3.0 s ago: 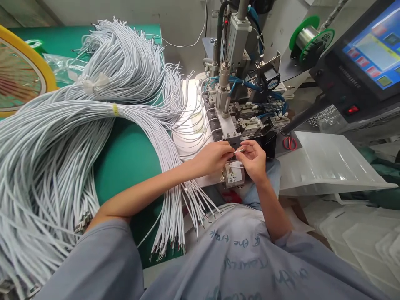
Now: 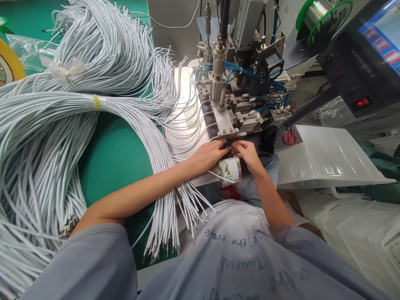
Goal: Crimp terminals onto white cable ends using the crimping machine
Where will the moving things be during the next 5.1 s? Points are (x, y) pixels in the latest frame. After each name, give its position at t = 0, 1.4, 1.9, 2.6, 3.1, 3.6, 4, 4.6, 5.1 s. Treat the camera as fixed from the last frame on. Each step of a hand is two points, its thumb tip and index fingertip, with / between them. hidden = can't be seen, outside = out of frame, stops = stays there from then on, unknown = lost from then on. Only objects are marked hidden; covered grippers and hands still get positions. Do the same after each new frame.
white cable: (227, 148) (181, 152) hidden hidden hidden hidden hidden hidden hidden
white cable: (219, 176) (217, 178) (235, 155) (234, 149) (231, 153) stops
left hand: (223, 152)/(226, 151) (207, 148)/(209, 147) (231, 155)/(233, 156) (231, 152)/(232, 155) (232, 153)/(229, 157) (232, 153)/(233, 157) (225, 147)/(228, 152) (232, 154)/(228, 159) (230, 153)/(226, 159)
right hand: (232, 143)/(232, 146) (230, 181)/(230, 176) (235, 153)/(238, 150) (235, 148)/(231, 147) (235, 148)/(230, 149) (235, 148)/(230, 148) (235, 149)/(234, 157) (235, 146)/(233, 143) (235, 147)/(234, 148)

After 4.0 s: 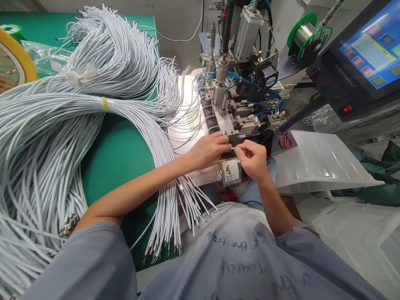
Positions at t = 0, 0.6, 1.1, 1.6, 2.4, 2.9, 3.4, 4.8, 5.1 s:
white cable: (232, 148) (233, 148) (232, 148) (234, 147) (229, 149) (228, 149) (227, 149) (182, 153) hidden
white cable: hidden hidden hidden hidden hidden hidden hidden (199, 187) (222, 179)
left hand: (227, 147)/(229, 152) (233, 153)/(229, 158) (231, 152)/(227, 158) (231, 151)/(232, 156) (219, 153)/(224, 155) (221, 155)/(224, 153) (217, 154)/(219, 156) (212, 148)/(211, 153) (239, 168)/(231, 172)
right hand: (236, 148)/(235, 156) (236, 146)/(234, 143) (236, 146)/(234, 148) (238, 144)/(238, 148) (232, 149)/(232, 151) (231, 148)/(232, 149) (230, 146)/(234, 151) (205, 197)/(206, 201) (217, 185)/(216, 190)

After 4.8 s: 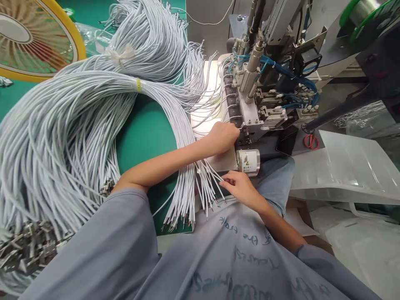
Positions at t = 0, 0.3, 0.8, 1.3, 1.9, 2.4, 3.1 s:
white cable: (214, 172) (239, 167) (254, 142) (256, 137) (255, 139) (254, 139) (248, 139)
left hand: (231, 136)/(229, 141) (259, 158)/(248, 162) (249, 141)/(251, 143) (252, 137)/(252, 141) (249, 140)/(250, 147) (248, 139)/(247, 145) (235, 144)/(240, 143)
right hand: (219, 182)/(220, 187) (232, 172)/(231, 177) (254, 144)/(259, 135) (259, 135)/(257, 133) (257, 140)/(255, 144) (256, 139)/(255, 146) (253, 138)/(251, 140)

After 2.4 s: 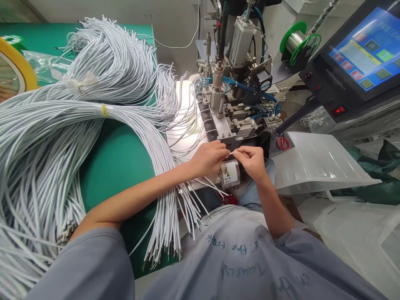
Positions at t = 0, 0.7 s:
left hand: (225, 153)/(226, 159) (215, 158)/(221, 156)

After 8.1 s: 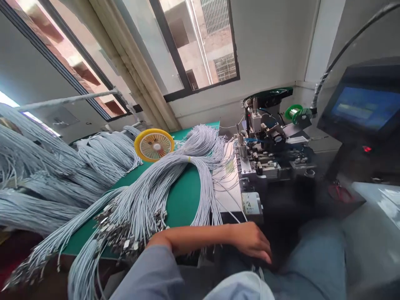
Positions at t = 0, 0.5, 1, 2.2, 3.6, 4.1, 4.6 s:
white cable: (233, 215) (237, 220) (238, 202) (248, 180) (254, 181) (253, 185) (254, 185)
left hand: (269, 269)/(265, 263) (256, 262)/(249, 259) (243, 206)/(245, 202) (246, 180)/(248, 185) (249, 186)/(253, 186) (245, 187)/(252, 187) (245, 188)/(254, 185)

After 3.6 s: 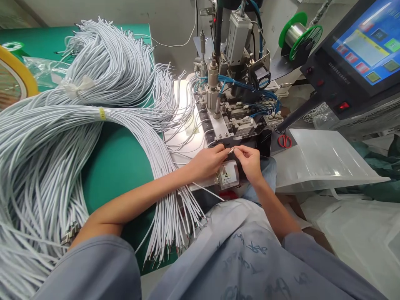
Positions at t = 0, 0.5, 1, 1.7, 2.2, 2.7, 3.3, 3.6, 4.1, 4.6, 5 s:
white cable: (231, 150) (225, 152) (226, 152) (226, 152) (226, 151) (225, 151) (226, 152) (222, 154) (181, 160) hidden hidden
white cable: (208, 191) (208, 191) (208, 191) (208, 191) (208, 191) (208, 191) (208, 191) (208, 191) (207, 190) (230, 157) (229, 155)
left hand: (224, 158)/(228, 155) (216, 156)/(222, 154) (217, 158)/(226, 152) (218, 158)/(225, 152) (218, 157)/(223, 154) (219, 157)/(225, 154) (218, 157)/(224, 154) (211, 159)/(212, 161) (211, 151)/(210, 152) (229, 158)/(231, 159) (228, 155)/(230, 158)
right hand: (233, 150)/(230, 151) (229, 151)/(229, 153) (229, 150)/(229, 154) (227, 150)/(229, 153) (228, 149)/(228, 151) (230, 149)/(230, 153) (228, 150)/(229, 153) (227, 149)/(230, 155) (221, 196)/(219, 194) (233, 156)/(235, 152) (231, 152)/(230, 151)

